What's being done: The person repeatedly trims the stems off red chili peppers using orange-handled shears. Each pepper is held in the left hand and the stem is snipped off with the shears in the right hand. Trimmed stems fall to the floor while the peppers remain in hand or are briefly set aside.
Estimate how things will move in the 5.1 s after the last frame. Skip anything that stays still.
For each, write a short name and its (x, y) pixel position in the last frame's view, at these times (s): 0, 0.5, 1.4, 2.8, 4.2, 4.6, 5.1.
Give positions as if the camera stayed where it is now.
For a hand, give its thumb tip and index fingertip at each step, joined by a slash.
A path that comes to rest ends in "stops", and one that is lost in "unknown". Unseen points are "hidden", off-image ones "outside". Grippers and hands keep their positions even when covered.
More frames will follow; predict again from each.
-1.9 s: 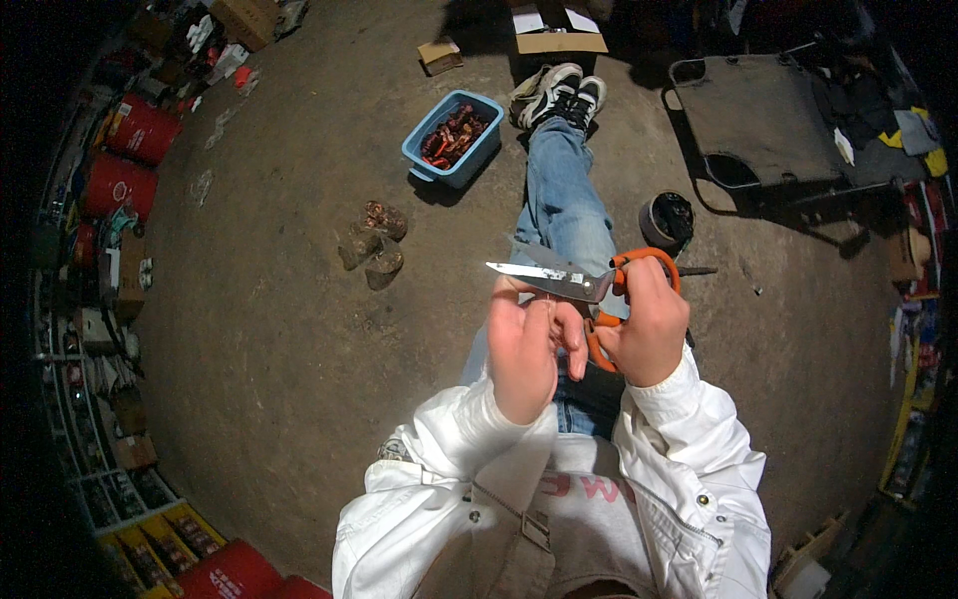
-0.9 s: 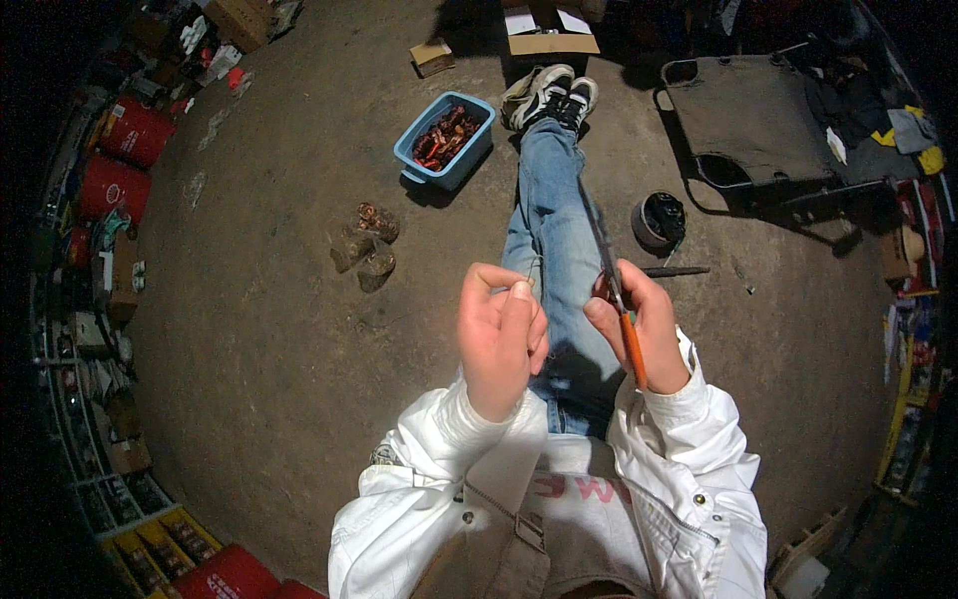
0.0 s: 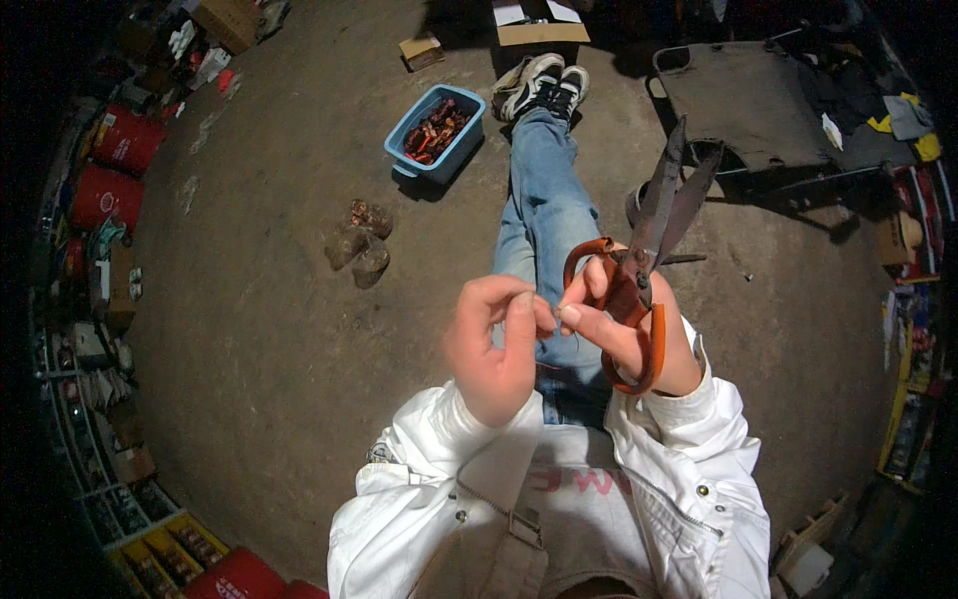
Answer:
orange-handled shears: (639, 261) (653, 247) (659, 237) (603, 287) (589, 305) (588, 305) (581, 316)
thin wire-like strand: (548, 305) (569, 293) (562, 272) hidden hidden hidden hidden
left hand: (520, 299)/(523, 290) (578, 318)/(571, 292) (556, 295)/(556, 293) (525, 300)/(549, 287) (519, 310)/(529, 307) (513, 314)/(526, 302) (504, 308)/(514, 305)
right hand: (568, 316)/(600, 300) (581, 296)/(601, 284) (586, 278)/(609, 264) (569, 345)/(612, 284) (553, 352)/(616, 288) (558, 354)/(615, 278) (558, 367)/(609, 293)

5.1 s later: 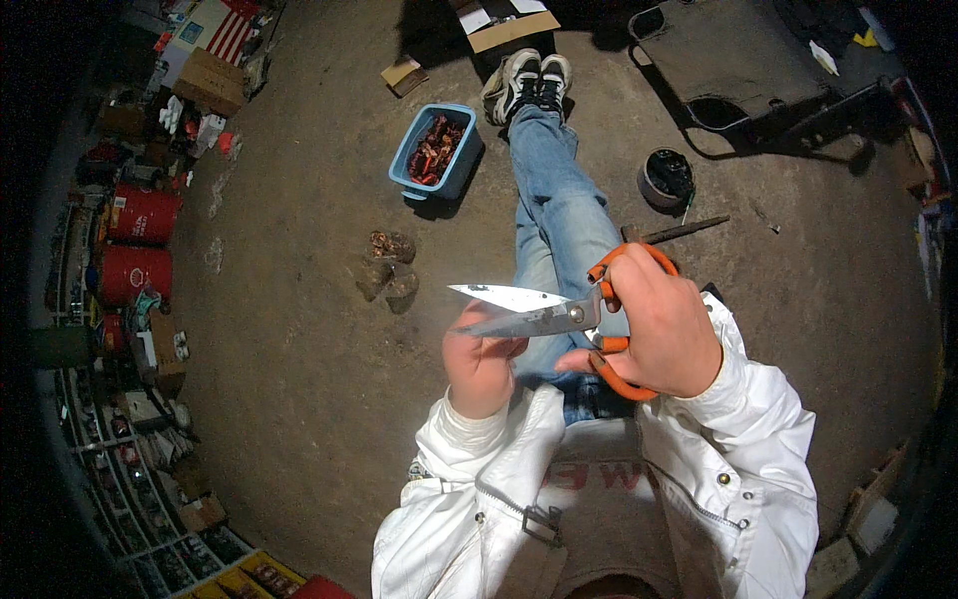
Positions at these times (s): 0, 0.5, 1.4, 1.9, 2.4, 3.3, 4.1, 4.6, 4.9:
right hand: (565, 368)/(607, 285) (563, 368)/(610, 276) (578, 384)/(584, 359) (573, 375)/(605, 299) (569, 377)/(605, 300) (573, 383)/(615, 295) (572, 389)/(610, 305) (582, 387)/(621, 295) (581, 392)/(620, 300)

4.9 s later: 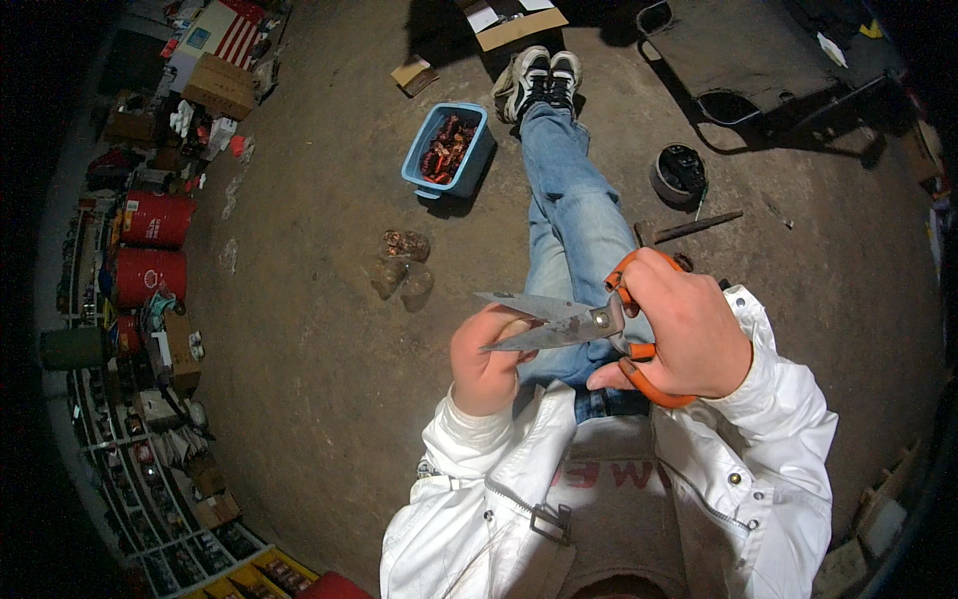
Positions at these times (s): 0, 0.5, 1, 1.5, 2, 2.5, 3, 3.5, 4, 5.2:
orange-handled shears: (603, 319) (603, 326) (607, 312) (605, 313) (603, 315) (607, 312) (606, 310) (603, 313) (628, 276) (590, 314)
left hand: (516, 331)/(532, 321) (515, 338)/(528, 334) (516, 322)/(533, 320) (524, 332)/(535, 321) (516, 336)/(527, 323) (523, 335)/(530, 323) (520, 329)/(529, 316) (513, 322)/(525, 317) (518, 314)/(532, 310) (507, 313)/(509, 315)
right hand: (592, 389)/(630, 297) (596, 384)/(620, 306) (589, 353)/(638, 282) (589, 361)/(634, 280) (590, 358)/(634, 282) (601, 359)/(634, 275) (600, 353)/(634, 273) (594, 353)/(632, 277) (601, 350)/(637, 279) (569, 367)/(616, 290)

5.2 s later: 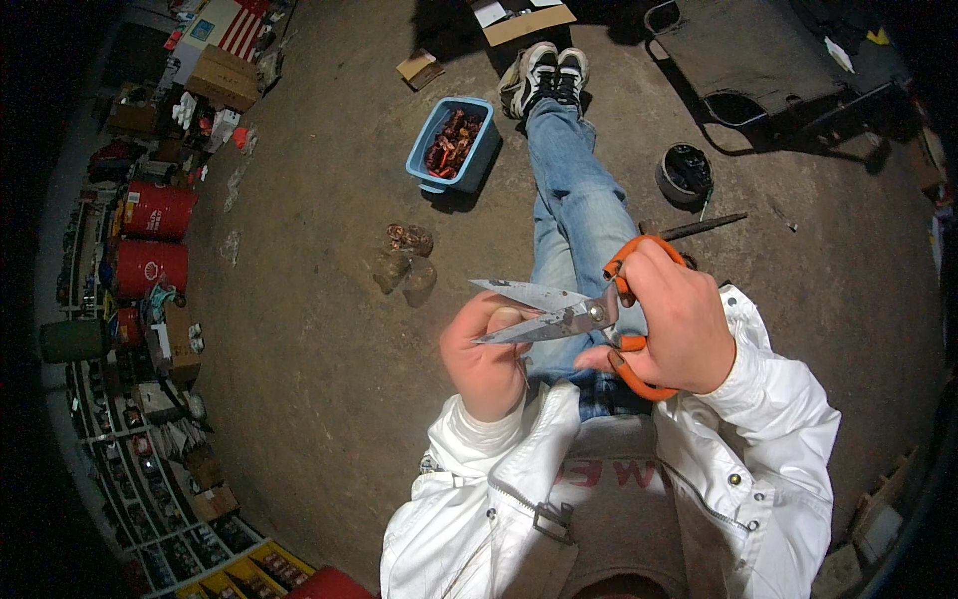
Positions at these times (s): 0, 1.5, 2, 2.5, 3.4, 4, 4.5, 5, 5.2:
orange-handled shears: (599, 311) (600, 321) (600, 315) (654, 259) (653, 244) (694, 243) (690, 249) (695, 247) (698, 249)
thin wire-like strand: hidden hidden (528, 310) (561, 313) (565, 307) (629, 321) (626, 324) (621, 310) (615, 309)
left hand: (514, 309)/(517, 311) (503, 303)/(514, 317) (505, 307)/(531, 306) (523, 312)/(547, 307) (541, 309)/(556, 299) unknown
right hand: (577, 364)/(625, 287) (582, 371)/(631, 299) (581, 361)/(632, 317) (583, 321)/(601, 308) (579, 318)/(599, 296) (623, 306)/(657, 289) (620, 311)/(653, 293) stops

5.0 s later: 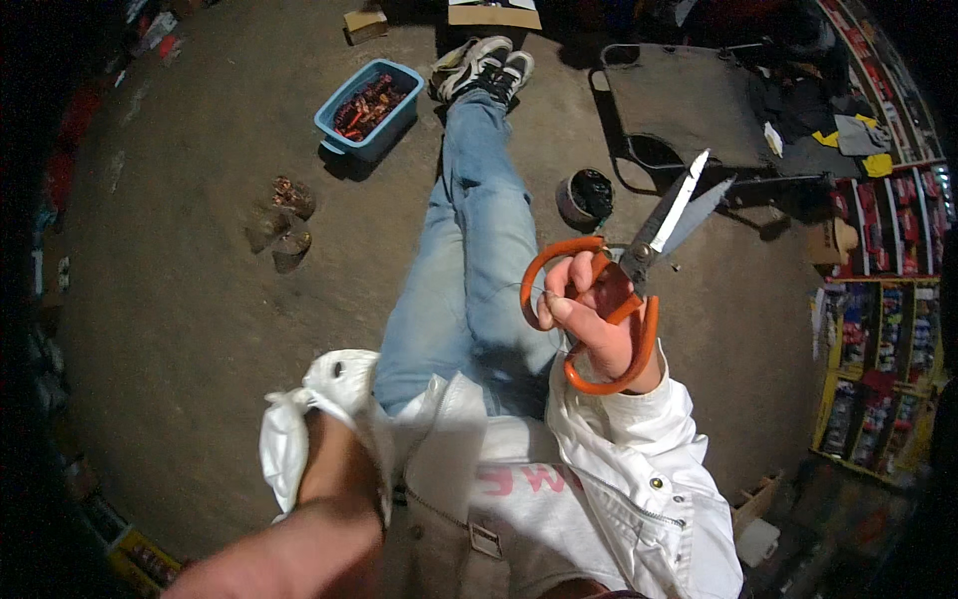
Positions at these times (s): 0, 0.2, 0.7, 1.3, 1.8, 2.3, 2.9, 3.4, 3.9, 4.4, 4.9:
orange-handled shears: (636, 261) (640, 263) (651, 276) (677, 284) (653, 248) (621, 244) (672, 282) (649, 259) (653, 256) (649, 258) (531, 320)
thin wire-like strand: (548, 307) (544, 305) (533, 283) (560, 292) (561, 303) (563, 302) (533, 285) (539, 297) (547, 294) (523, 289) hidden
right hand: (558, 306)/(587, 297) (556, 308)/(587, 301) (552, 309)/(586, 287) (573, 291)/(614, 282) (589, 286)/(605, 275) (576, 296)/(599, 293) (562, 300)/(599, 264) (554, 307)/(598, 294) (555, 309)/(594, 286) (558, 319)/(592, 283) (497, 376)/(550, 303)

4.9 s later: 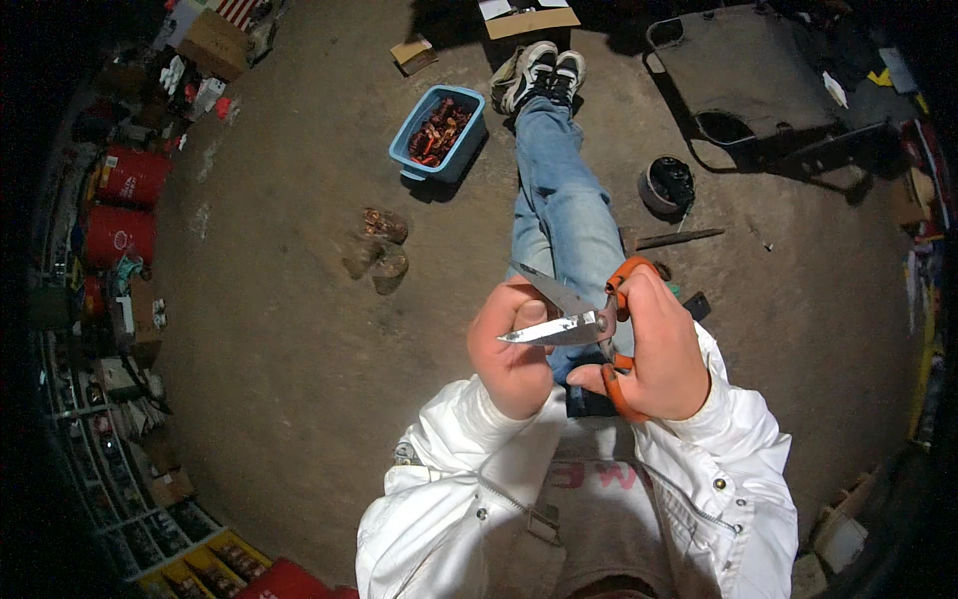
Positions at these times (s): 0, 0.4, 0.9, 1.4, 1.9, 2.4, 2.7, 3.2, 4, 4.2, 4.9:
left hand: (534, 298)/(541, 316) (534, 308)/(533, 322) (531, 308)/(544, 312) (536, 293)/(554, 305) (535, 307)/(544, 312) (531, 307)/(539, 314) (528, 306)/(537, 314) (539, 317)/(529, 324) (524, 309)/(533, 321) (533, 303)/(541, 311) (548, 304)/(549, 311)
right hand: (570, 379)/(617, 305) (561, 382)/(608, 307) (559, 368)/(608, 306) (578, 369)/(593, 339) (578, 379)/(620, 317) (576, 390)/(618, 317) (575, 387)/(617, 314) (573, 390)/(628, 321) (578, 377)/(631, 318) (581, 375)/(622, 329) (597, 382)/(635, 323)

